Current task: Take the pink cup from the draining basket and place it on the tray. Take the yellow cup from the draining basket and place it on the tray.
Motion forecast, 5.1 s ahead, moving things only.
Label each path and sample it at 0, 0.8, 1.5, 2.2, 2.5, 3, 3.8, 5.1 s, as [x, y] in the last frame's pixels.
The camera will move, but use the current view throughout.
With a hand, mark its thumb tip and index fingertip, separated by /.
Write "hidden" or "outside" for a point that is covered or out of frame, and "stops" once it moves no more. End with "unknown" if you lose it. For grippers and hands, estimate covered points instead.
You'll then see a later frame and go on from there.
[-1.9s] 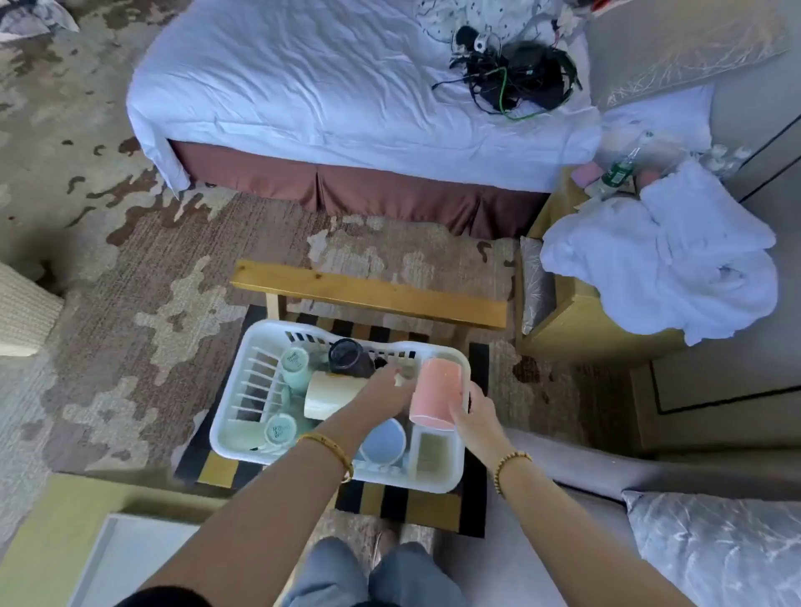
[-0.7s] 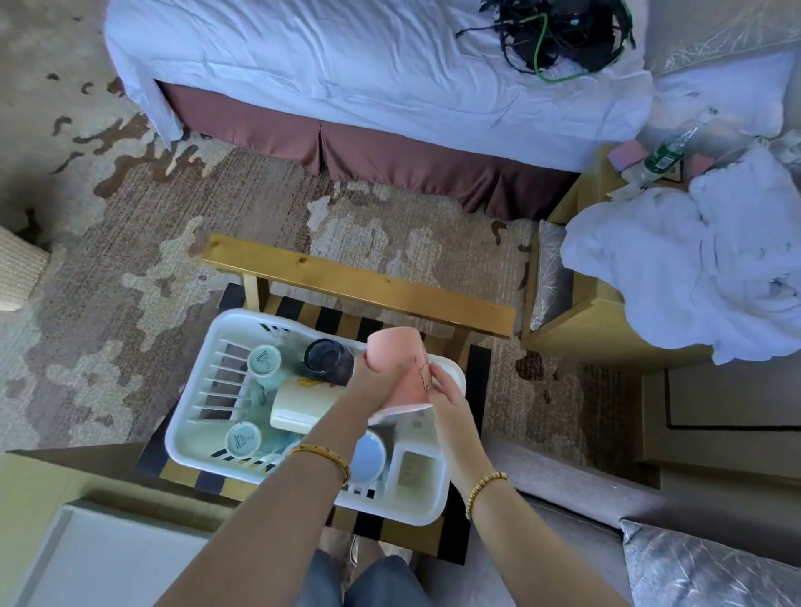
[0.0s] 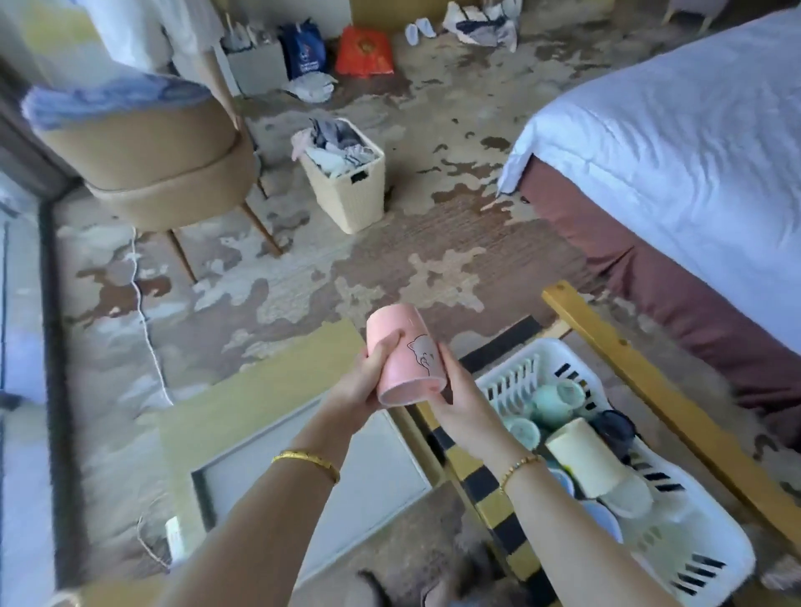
pink mug: [405, 355] [269, 447] [230, 447] [209, 430] [211, 430] [204, 438] stops
left hand: [405, 334]/[408, 344] [226, 458]/[247, 449] [243, 507]/[182, 491] [228, 487]/[153, 488] [233, 489]/[157, 492] [217, 522]/[180, 506] [449, 504]/[447, 477] [570, 486]/[561, 449]
right hand: [426, 385]/[427, 336] [290, 461]/[288, 458] [254, 484]/[252, 492] [245, 455]/[228, 440] [260, 457]/[257, 453] [267, 489]/[262, 472] [482, 485]/[466, 470] [572, 477]/[611, 448]

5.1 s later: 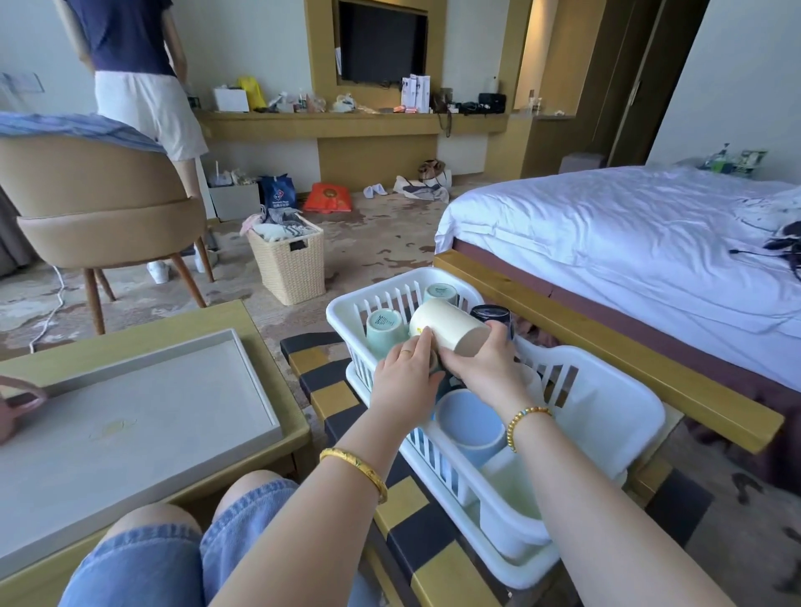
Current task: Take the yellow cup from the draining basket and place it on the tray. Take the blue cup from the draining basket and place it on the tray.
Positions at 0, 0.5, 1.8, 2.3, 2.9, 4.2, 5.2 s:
pale yellow mug: [448, 329] [471, 298] outside [61, 410] [83, 378] [72, 382] [72, 382]
left hand: [439, 364]/[425, 319] [438, 363]/[423, 329] [44, 466]/outside [91, 416]/[13, 392] [92, 386]/[56, 345] [111, 474]/[104, 480] [170, 363]/[180, 366]
right hand: [437, 345]/[484, 323] [472, 310]/[512, 301] outside/[6, 401] [131, 388]/[123, 370] [117, 391]/[138, 344] [121, 466]/[125, 479] [202, 349]/[196, 367]

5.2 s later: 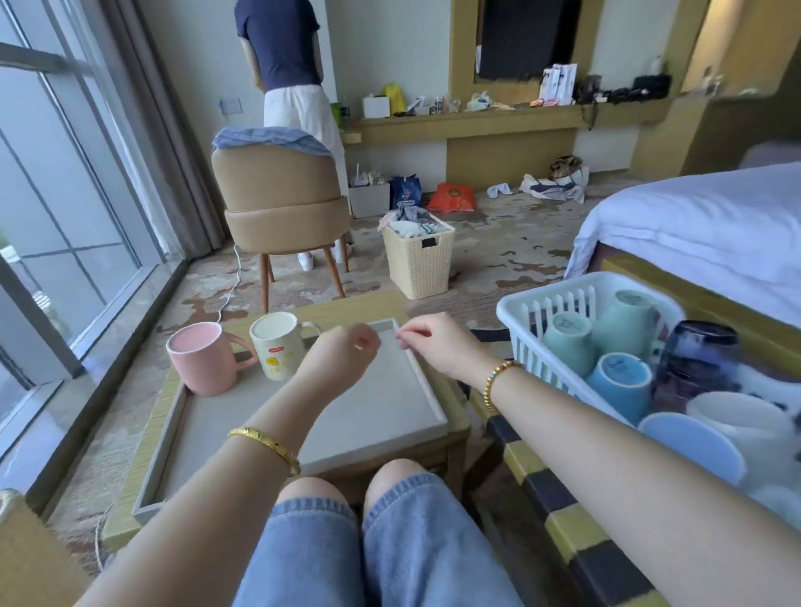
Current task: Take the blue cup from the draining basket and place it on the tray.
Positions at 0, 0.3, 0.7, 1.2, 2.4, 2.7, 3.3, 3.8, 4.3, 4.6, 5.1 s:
blue tapered mug: [619, 386] [619, 386] [619, 386] [618, 380] [476, 305] [377, 351] [355, 358] [348, 353] [345, 337] stops
left hand: [372, 340]/[377, 343] [543, 321]/[543, 312] [667, 388]/[639, 349] [651, 391]/[604, 358] [490, 280]/[475, 256] [387, 333]/[368, 308] [363, 347]/[350, 318] [318, 334]/[303, 308] [290, 356]/[285, 317] [287, 360]/[285, 319] [292, 375]/[284, 326]
right hand: [400, 331]/[393, 346] [559, 296]/[542, 302] [726, 330]/[705, 318] [655, 360]/[624, 356] [523, 290]/[514, 299] [420, 340]/[415, 349] [394, 353]/[387, 352] [343, 371]/[371, 345] [342, 355]/[369, 327] [344, 354]/[369, 323] [359, 369]/[364, 344]

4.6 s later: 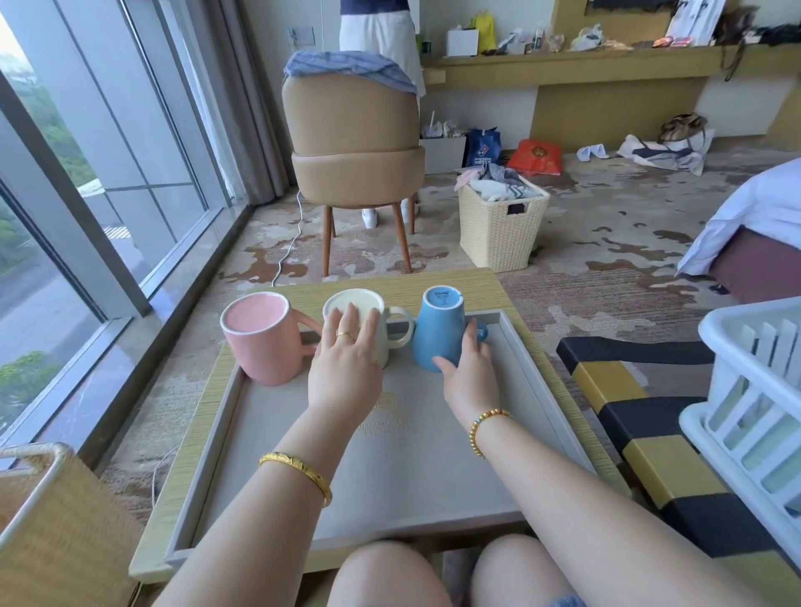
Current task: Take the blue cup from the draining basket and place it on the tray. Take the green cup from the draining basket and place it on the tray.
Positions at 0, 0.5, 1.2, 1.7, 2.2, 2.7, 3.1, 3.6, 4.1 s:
green tapered mug: outside outside outside outside outside outside outside [490, 382] [326, 426]
left hand: [367, 356]/[368, 300] [373, 377]/[368, 312] outside outside outside outside outside [516, 387]/[476, 313] [343, 423]/[324, 362]
right hand: [439, 354]/[475, 316] [459, 380]/[465, 343] outside outside outside outside outside [528, 390]/[506, 327] [359, 439]/[347, 384]

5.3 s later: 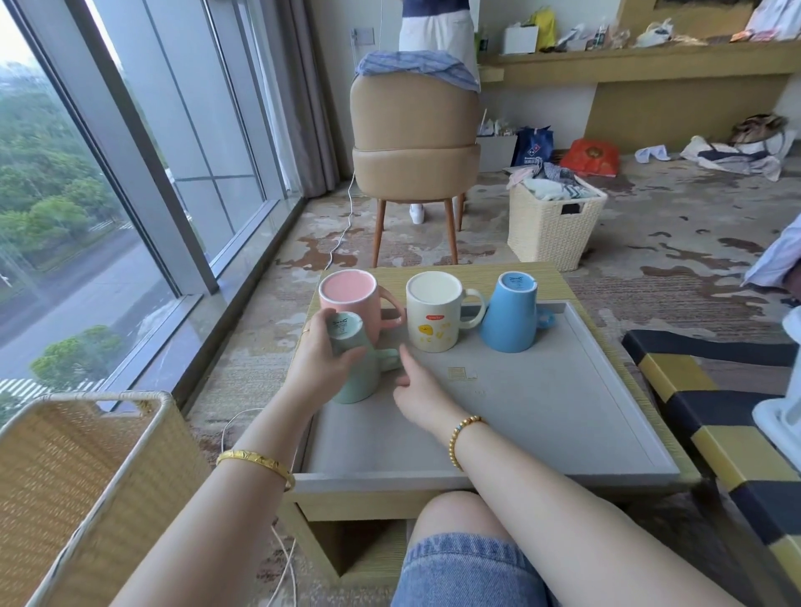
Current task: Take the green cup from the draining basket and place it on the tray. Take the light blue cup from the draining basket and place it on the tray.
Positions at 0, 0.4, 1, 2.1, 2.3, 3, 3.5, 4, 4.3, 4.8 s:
green tapered mug: [352, 357] [352, 357] [351, 358] [734, 584] stops
left hand: [358, 349]/[334, 311] [357, 349]/[338, 307] [357, 350]/[329, 305] outside outside outside outside outside outside outside
right hand: [400, 386]/[401, 341] [402, 391]/[397, 347] [405, 389]/[397, 350] outside outside outside outside outside outside outside

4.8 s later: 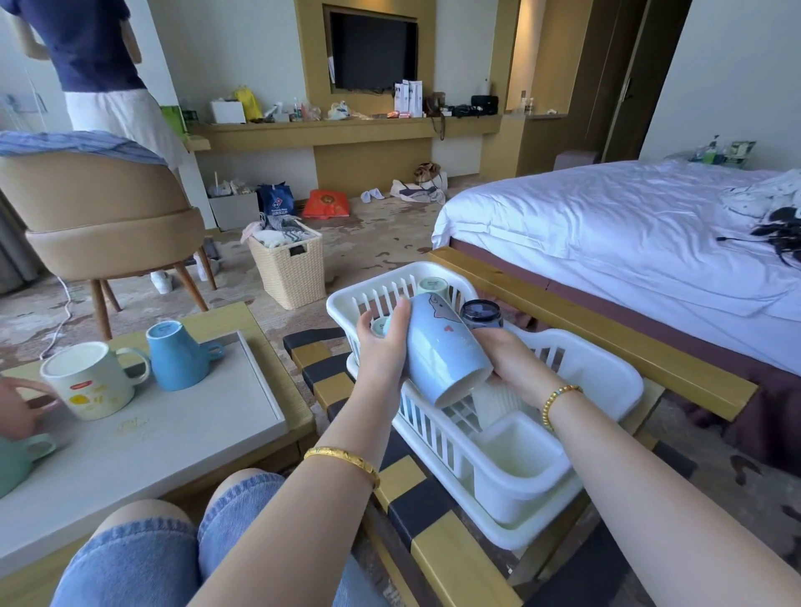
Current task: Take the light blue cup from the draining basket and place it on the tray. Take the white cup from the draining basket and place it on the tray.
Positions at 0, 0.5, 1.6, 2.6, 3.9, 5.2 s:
green tapered mug: [15, 462] [15, 462] [15, 462] outside outside hidden
light blue cartoon mug: [444, 350] [324, 308] [99, 411] [78, 415] [85, 412] [85, 412]
left hand: [405, 299]/[376, 304] [328, 272]/[321, 275] [109, 418]/[41, 372] outside [188, 312]/[195, 293] [503, 408]/[462, 362]
right hand: [462, 334]/[462, 346] [370, 274]/[363, 290] [147, 388]/[139, 394] [33, 418]/[97, 363] [237, 325]/[224, 304] [513, 366]/[518, 351]

